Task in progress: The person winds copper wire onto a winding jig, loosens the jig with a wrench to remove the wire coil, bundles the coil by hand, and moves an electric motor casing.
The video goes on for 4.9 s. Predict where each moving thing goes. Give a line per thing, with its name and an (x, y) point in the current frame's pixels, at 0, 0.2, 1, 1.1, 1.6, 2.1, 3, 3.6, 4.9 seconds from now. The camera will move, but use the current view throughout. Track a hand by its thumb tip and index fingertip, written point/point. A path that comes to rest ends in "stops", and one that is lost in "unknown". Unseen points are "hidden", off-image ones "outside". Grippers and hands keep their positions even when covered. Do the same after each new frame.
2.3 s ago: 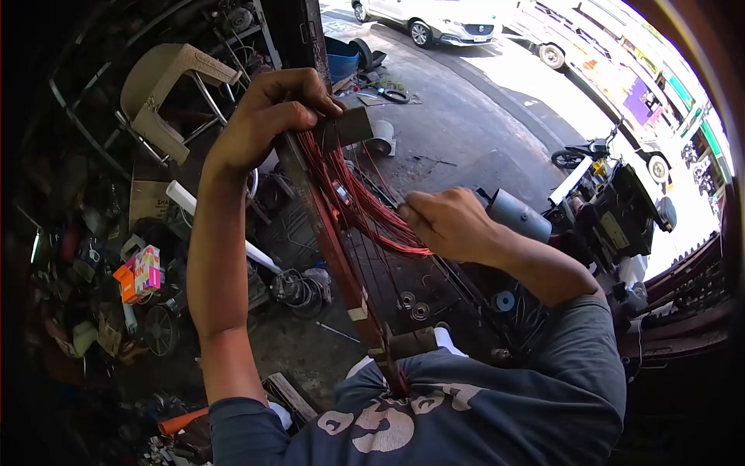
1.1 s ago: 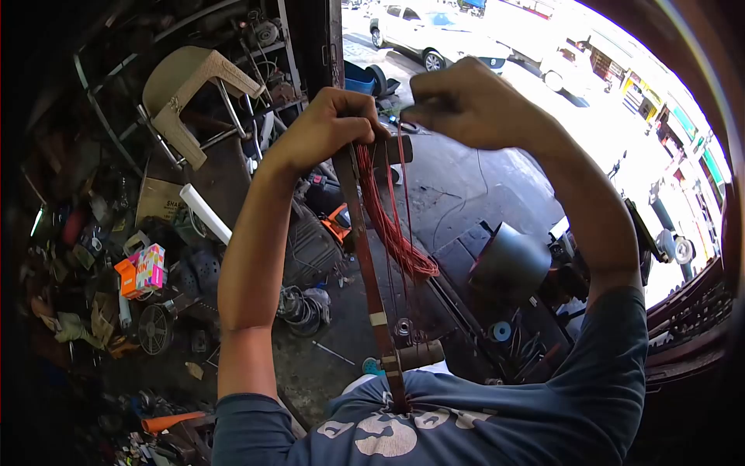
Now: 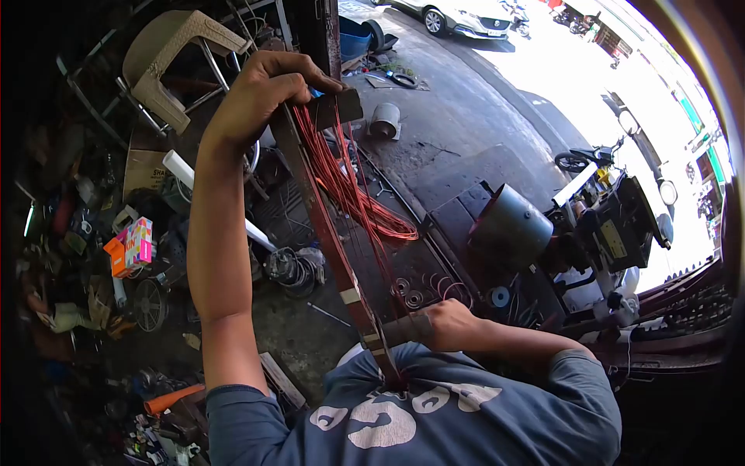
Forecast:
metal winding jig: (328, 239) (335, 239) (355, 239) (350, 238) (328, 224) (333, 242) (357, 292) (366, 288) (381, 288)
coil of red copper wire: (346, 190) (351, 190) (379, 190) (376, 187) (353, 172) (351, 200) (362, 260) (367, 254) (385, 250)
left hand: (296, 95)/(320, 91) (310, 90)/(329, 90) (346, 83)/(358, 74) (340, 81)/(351, 67) (306, 36)/(296, 56) (336, 100)/(320, 117) (316, 209)/(333, 203) (330, 206)/(343, 204) (354, 205)/(365, 194)
right hand: (420, 336)/(419, 328) (433, 373)/(438, 363) (384, 70)/(401, 87) (384, 70)/(398, 88) (348, 44)/(354, 62) (354, 113)/(363, 121) (341, 191)/(342, 196) (365, 212)/(368, 224) (368, 187)/(376, 176)

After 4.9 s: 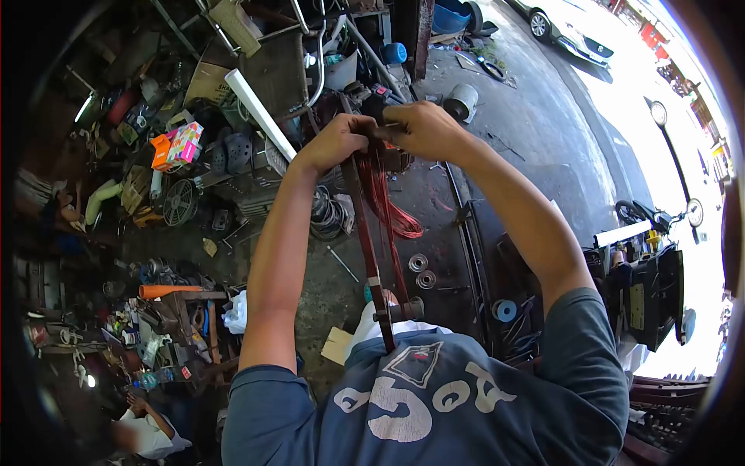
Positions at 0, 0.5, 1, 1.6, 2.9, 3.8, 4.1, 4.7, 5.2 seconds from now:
metal winding jig: (364, 236) (360, 241) (348, 236) (358, 237) (352, 232) (352, 241) (346, 239) (357, 253) (352, 254)
coil of red copper wire: (381, 200) (375, 202) (364, 205) (376, 201) (365, 197) (367, 204) (361, 206) (375, 215) (368, 214)
left hand: (365, 148)/(380, 141) (352, 150)/(370, 151) (337, 145)/(351, 147) (357, 146)/(372, 146) (346, 140)/(356, 145) (343, 148)/(360, 150) (340, 146)/(349, 150) (355, 155)/(369, 155) (346, 159)/(364, 159)
right hand: (381, 134)/(394, 127) (388, 169)/(385, 184) (403, 313)/(404, 314) (384, 145)/(390, 135) (411, 292)/(411, 286) (386, 209)/(386, 228) (404, 317)/(406, 317) (380, 149)/(395, 138) (375, 143)/(373, 157)

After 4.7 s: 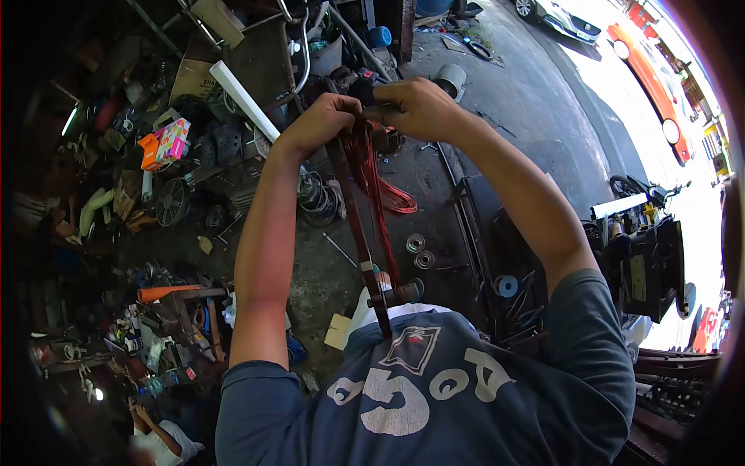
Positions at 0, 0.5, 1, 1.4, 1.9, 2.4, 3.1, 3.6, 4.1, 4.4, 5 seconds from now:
metal winding jig: (355, 227) (349, 227) (340, 225) (338, 221) (349, 226) (345, 222) (348, 221) (353, 224) (351, 222) (350, 219) (350, 215)
coil of red copper wire: (371, 186) (364, 186) (351, 191) (349, 190) (365, 190) (358, 189) (361, 188) (369, 191) (367, 189) stops
left hand: (347, 127)/(361, 127) (338, 131)/(356, 130) (323, 131)/(332, 134) (323, 126)/(329, 130) (337, 128)/(349, 127) (328, 129)/(346, 129) (337, 124)/(342, 127) (342, 121)/(357, 116) (342, 121)/(366, 121) (345, 120)/(364, 121) (346, 115)/(361, 117)
right hand: (373, 117)/(386, 107) (366, 115)/(365, 130) (390, 241)/(393, 255) (413, 324)/(414, 318) (370, 122)/(380, 116) (376, 168)/(382, 189) (408, 280)/(407, 274) (369, 112)/(381, 125) (367, 106)/(371, 120) (366, 105)/(372, 119) (369, 104)/(378, 116)

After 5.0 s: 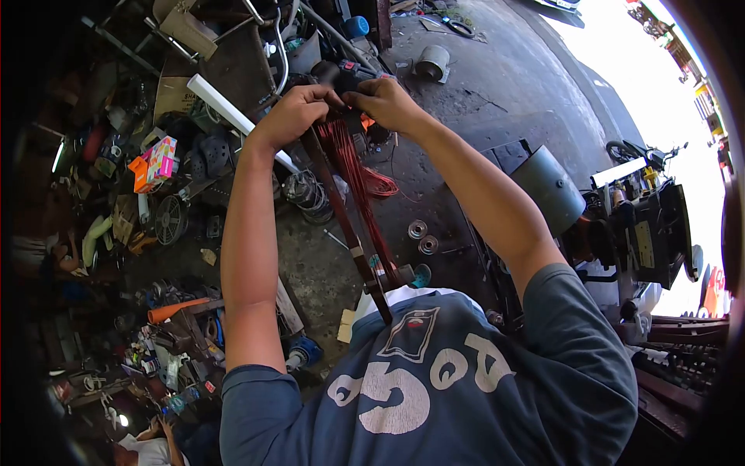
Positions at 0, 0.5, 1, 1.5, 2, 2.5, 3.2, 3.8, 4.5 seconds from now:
metal winding jig: (341, 214) (340, 217) (327, 222) (331, 221) (338, 222) (336, 221) (331, 223) (338, 220) (341, 213)
coil of red copper wire: (354, 181) (352, 184) (340, 187) (339, 186) (350, 185) (346, 184) (338, 188) (353, 183) (353, 178)
left hand: (323, 112)/(339, 112) (317, 114)/(340, 112) (303, 122)/(319, 122) (306, 124)/(317, 129) (312, 118)/(327, 99) (306, 123)/(327, 115) (302, 126)/(316, 130) (317, 117)/(334, 111) (313, 118)/(341, 113)
right hand: (346, 98)/(358, 109) (349, 109)/(352, 121) (390, 255)/(394, 270) (395, 277)/(393, 269) (328, 106)/(341, 102) (328, 97)/(349, 104) (405, 300)/(412, 296) (339, 113)/(346, 106) (344, 96)/(345, 113)

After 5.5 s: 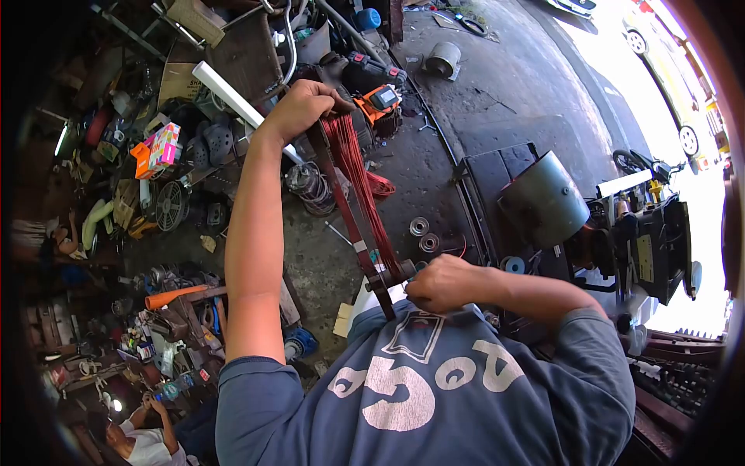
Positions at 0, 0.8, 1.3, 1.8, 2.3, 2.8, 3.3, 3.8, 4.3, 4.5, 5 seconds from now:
metal winding jig: (345, 210) (354, 211) (350, 214) (335, 214) (342, 221) (340, 221) (338, 226) (334, 219) (352, 211) stops
coil of red copper wire: (356, 179) (370, 174) (362, 178) (344, 183) (360, 183) (355, 182) (348, 184) (344, 185) (369, 173) stops
left hand: (328, 107)/(346, 112) (341, 101)/(364, 86) (337, 106)/(358, 110) (309, 115)/(323, 119) (324, 109)/(342, 107) (313, 113)/(337, 95) (314, 119)/(337, 119) (309, 119)/(325, 121) (337, 104)/(357, 89) (337, 102)/(351, 84) (337, 102)/(361, 103)
right hand: (420, 303)/(422, 295) (369, 91)/(382, 96) (373, 124)/(379, 141) (412, 308)/(418, 301) (351, 90)/(367, 82) (348, 94)/(358, 92) (363, 147)/(366, 158) (414, 310)/(418, 305) (357, 96)/(369, 92) (359, 86)/(375, 93) (370, 116)/(375, 133)

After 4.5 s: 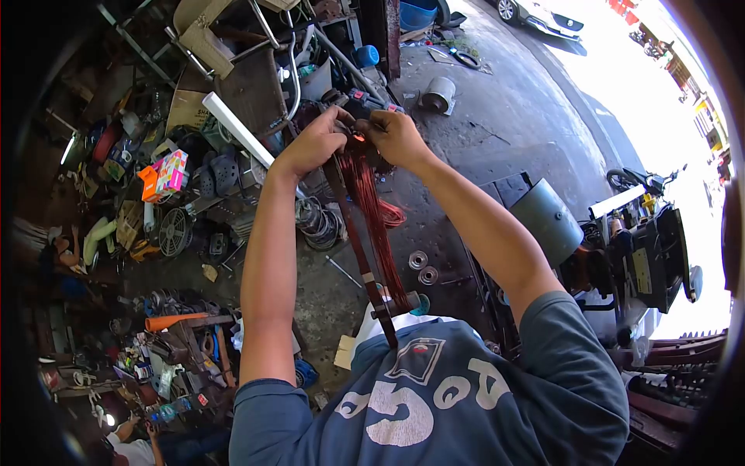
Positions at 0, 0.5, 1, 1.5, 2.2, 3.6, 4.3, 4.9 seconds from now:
coil of red copper wire: (369, 204) (366, 203) (354, 203) (370, 203) (364, 200) (361, 197) (364, 199) (354, 206)
left hand: (342, 140)/(354, 123) (342, 140)/(363, 141) (325, 141)/(341, 144) (346, 139)/(361, 141) (340, 136)/(359, 138) (331, 132)/(345, 126) (336, 135)/(357, 137) (322, 138)/(341, 140)
right hand: (360, 125)/(374, 132) (371, 153)/(375, 168) (412, 325)/(415, 321) (369, 145)/(379, 136) (367, 130)/(373, 149) (349, 128)/(362, 123) (360, 120)/(363, 135) (406, 305)/(410, 306)

